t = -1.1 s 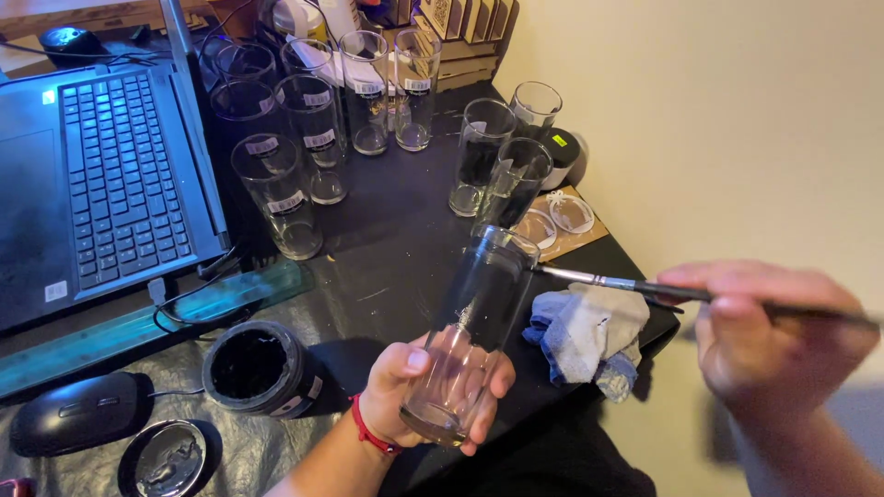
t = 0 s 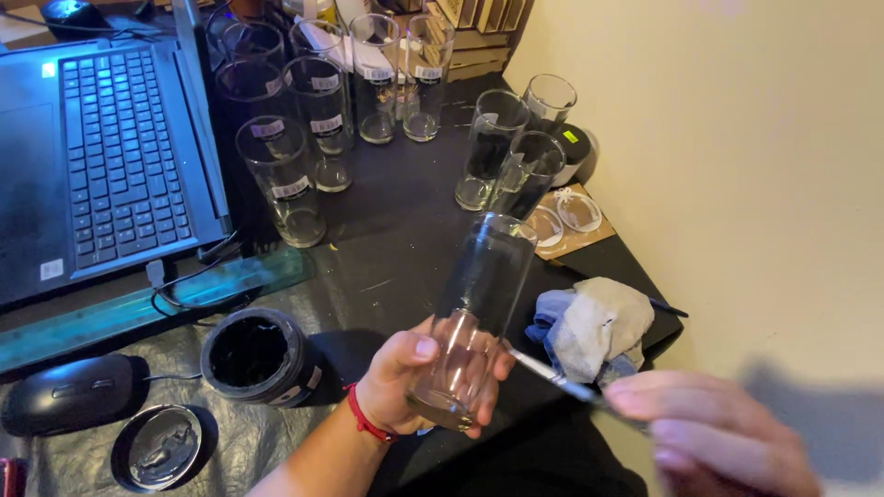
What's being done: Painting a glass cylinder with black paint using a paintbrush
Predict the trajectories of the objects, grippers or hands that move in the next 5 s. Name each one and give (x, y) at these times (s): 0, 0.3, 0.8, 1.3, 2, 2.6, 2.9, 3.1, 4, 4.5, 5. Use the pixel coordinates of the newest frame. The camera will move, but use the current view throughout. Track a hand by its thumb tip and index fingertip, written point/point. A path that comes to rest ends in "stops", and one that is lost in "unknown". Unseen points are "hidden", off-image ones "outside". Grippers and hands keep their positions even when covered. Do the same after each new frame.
tall glass partly painted black: (474, 322) (481, 324) (493, 328) (503, 326) (506, 331) (512, 347) (512, 350) (512, 350) (519, 352) (514, 345) (484, 343)
black-handled paintbrush: (649, 421) (666, 410) (700, 371) (669, 410) (736, 321) (751, 255) (741, 241) (723, 265) (708, 219) (721, 227) (709, 289)
left hand: (439, 351)/(476, 370) (453, 361)/(493, 345) (477, 373)/(512, 302) (494, 378)/(518, 294) (493, 385)/(523, 303) (488, 397)/(531, 318) (491, 400)/(532, 318) (491, 400)/(535, 318) (505, 410)/(543, 309) (512, 403)/(533, 291) (436, 367)/(498, 398)
right hand: (679, 455)/(675, 433) (682, 424)/(669, 410) (729, 407)/(722, 383) (662, 430)/(660, 405) (730, 339)/(738, 317) (748, 260)/(776, 235) (718, 251)/(739, 225) (707, 262)/(722, 237) (678, 217)/(693, 202) (677, 228)/(688, 215) (719, 293)/(733, 268)

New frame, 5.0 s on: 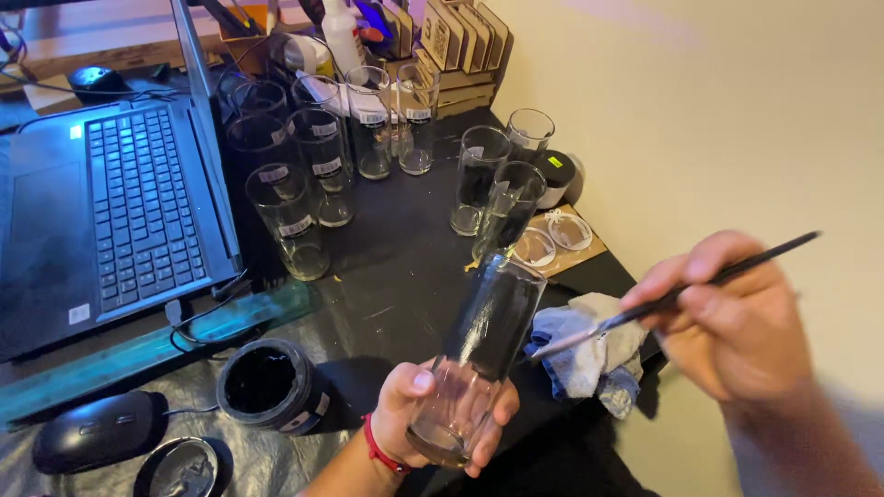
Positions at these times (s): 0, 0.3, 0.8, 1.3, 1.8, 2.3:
black-handled paintbrush: (673, 295) (694, 267) (683, 261) (633, 310) (678, 273) (691, 277)
left hand: (432, 384)/(493, 411) (429, 387)/(494, 415) (424, 388)/(501, 384) (421, 382)/(487, 420) (414, 380)/(490, 405) (421, 386)/(489, 405)
right hand: (681, 299)/(691, 276) (685, 275)/(698, 256) (689, 259)/(699, 245) (654, 299)/(665, 283) (690, 272)/(705, 262) (706, 274)/(721, 262)

